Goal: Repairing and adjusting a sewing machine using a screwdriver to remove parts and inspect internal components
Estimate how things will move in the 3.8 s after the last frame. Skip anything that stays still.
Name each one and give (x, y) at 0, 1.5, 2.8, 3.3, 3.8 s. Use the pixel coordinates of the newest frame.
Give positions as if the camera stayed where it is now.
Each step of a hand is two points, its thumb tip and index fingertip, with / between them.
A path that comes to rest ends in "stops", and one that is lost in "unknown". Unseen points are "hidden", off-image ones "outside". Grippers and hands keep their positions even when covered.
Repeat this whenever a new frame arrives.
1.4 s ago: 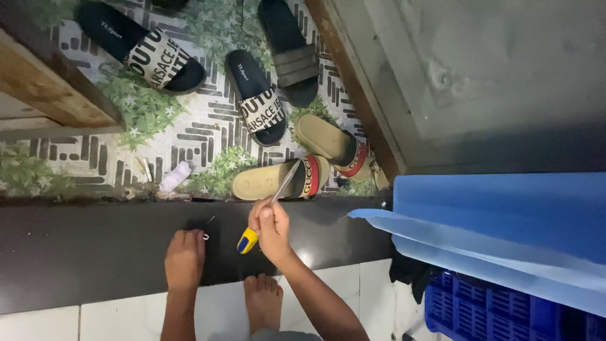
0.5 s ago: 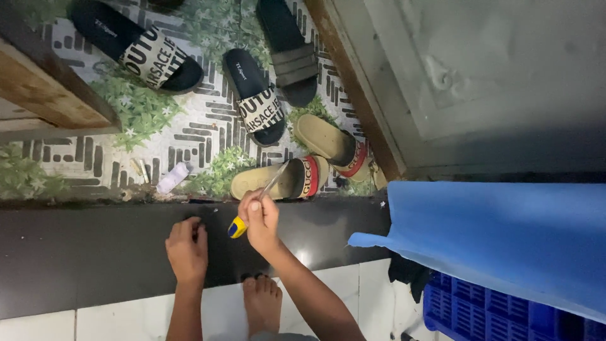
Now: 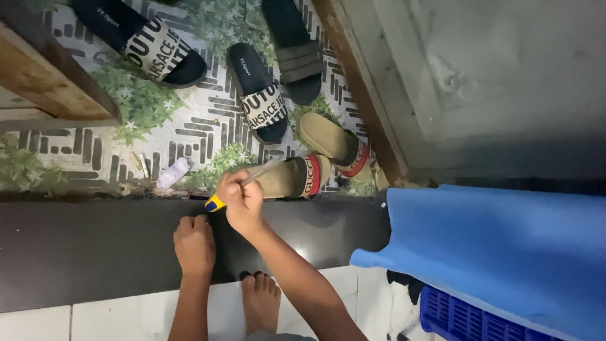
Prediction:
yellow and blue screwdriver: (241, 185) (271, 209) (298, 211) (278, 192) (496, 260)
bent metal wire guide: (206, 220) (204, 220) (203, 212) (220, 209) (304, 235)
left hand: (203, 225)/(203, 222) (200, 225)/(200, 231) (208, 212)/(207, 216) (216, 216)/(209, 231) (291, 261)/(302, 238)
right hand: (229, 182)/(226, 196) (249, 188)/(238, 207) (273, 196)/(266, 216) (252, 193)/(245, 183) (348, 228)/(330, 219)

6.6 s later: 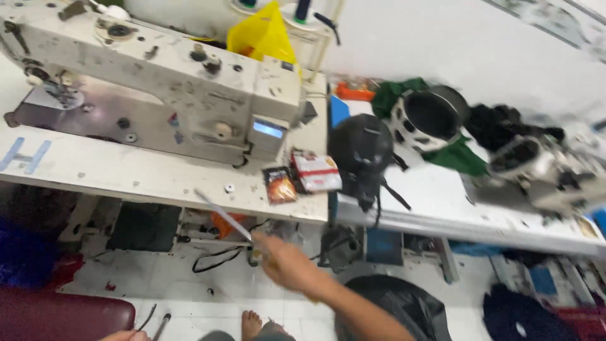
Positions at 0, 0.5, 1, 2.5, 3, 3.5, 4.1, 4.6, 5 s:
yellow and blue screwdriver: (250, 237) (203, 153) (208, 150) stops
bent metal wire guide: hidden (93, 222) (57, 129) (99, 7) hidden hidden hidden hidden hidden
right hand: (264, 267)/(251, 239) (222, 179)/(204, 158) (121, 140)/(110, 129) (76, 76)/(89, 93) outside (108, 18)/(101, 15) (107, 18)/(108, 21) (108, 25)/(103, 25) (104, 17)/(105, 18)

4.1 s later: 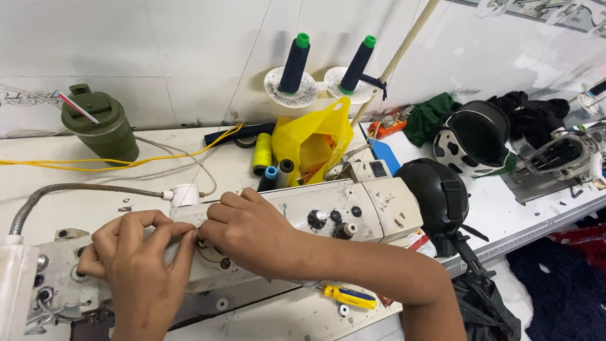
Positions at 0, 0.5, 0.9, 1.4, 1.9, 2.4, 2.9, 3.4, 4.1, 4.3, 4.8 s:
right hand: (211, 229)/(216, 235) (213, 235)/(206, 237) (209, 230)/(211, 231) (200, 234)/(213, 229) (206, 236)/(212, 230) (198, 246)/(214, 230) (202, 239)/(212, 231) (205, 235)/(210, 234) (203, 243)/(207, 233) (194, 241)/(215, 229) (204, 244)/(210, 230)

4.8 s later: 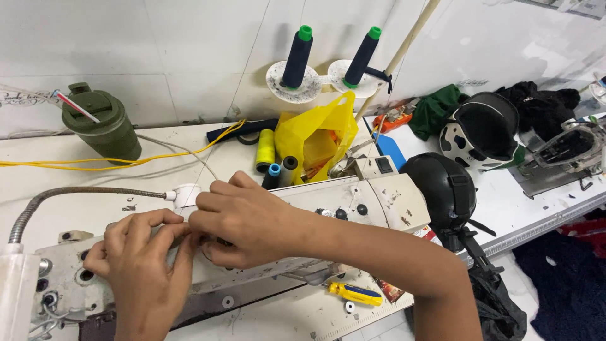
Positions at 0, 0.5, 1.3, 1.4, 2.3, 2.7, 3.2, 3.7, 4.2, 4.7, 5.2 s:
bent metal wire guide: hidden hidden hidden hidden hidden hidden (215, 224) (216, 224) (235, 223) (224, 221) hidden
left hand: (192, 233)/(191, 233) (192, 232)/(191, 232) (192, 232)/(193, 233) (192, 231)/(193, 233) (176, 235)/(189, 220) (173, 238)/(189, 219) (215, 233)/(196, 240) (209, 237)/(204, 234) (210, 248)/(239, 226) (203, 238)/(223, 219) (208, 243)/(228, 226)
right hand: (206, 245)/(213, 230) (212, 246)/(220, 235) (223, 244)/(220, 240) (222, 244)/(217, 239) (193, 236)/(212, 231) (203, 234)/(211, 232) (289, 227)/(298, 222) (371, 310)/(371, 290) (375, 309)/(372, 294) (385, 313)/(380, 291) (388, 305)/(380, 281)

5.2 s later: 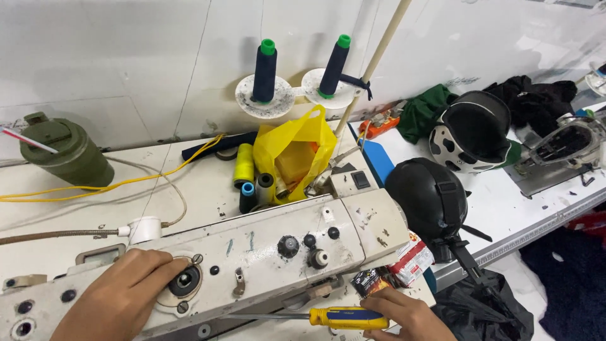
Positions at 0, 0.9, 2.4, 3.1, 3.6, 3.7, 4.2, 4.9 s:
yellow and blue screwdriver: (309, 316) (304, 313) (302, 315) (300, 316) (302, 317) (302, 317) (302, 318) outside
left hand: (160, 279)/(182, 259) (164, 282)/(186, 262) (164, 280)/(186, 262) (167, 282)/(187, 263) (166, 280)/(186, 263) (166, 280)/(187, 263) (156, 278)/(179, 259) (163, 285)/(156, 283)
right hand: (364, 330)/(357, 304) (359, 326)/(353, 302) (359, 325)/(351, 301) (358, 326)/(350, 301) (359, 327)/(350, 302) (359, 327)/(351, 301) (358, 326)/(351, 301) outside/(344, 326)

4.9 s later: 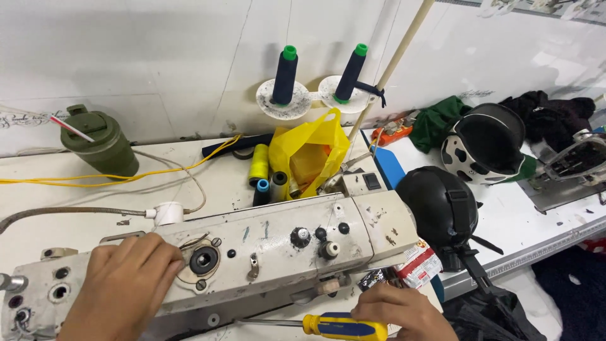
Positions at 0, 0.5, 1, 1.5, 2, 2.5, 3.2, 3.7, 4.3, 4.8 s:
yellow and blue screwdriver: (305, 324) (311, 315) (309, 305) stops
left hand: (181, 265)/(175, 262) (186, 258)/(170, 260) (188, 250)/(167, 263) (180, 264)/(169, 264) (179, 263)/(173, 262) (180, 265)/(172, 269) (174, 271)/(175, 261) (177, 277)/(166, 276) (172, 272)/(172, 262) (173, 270)/(167, 270)
right hand: outside/(349, 314) (355, 323)/(352, 307) unknown

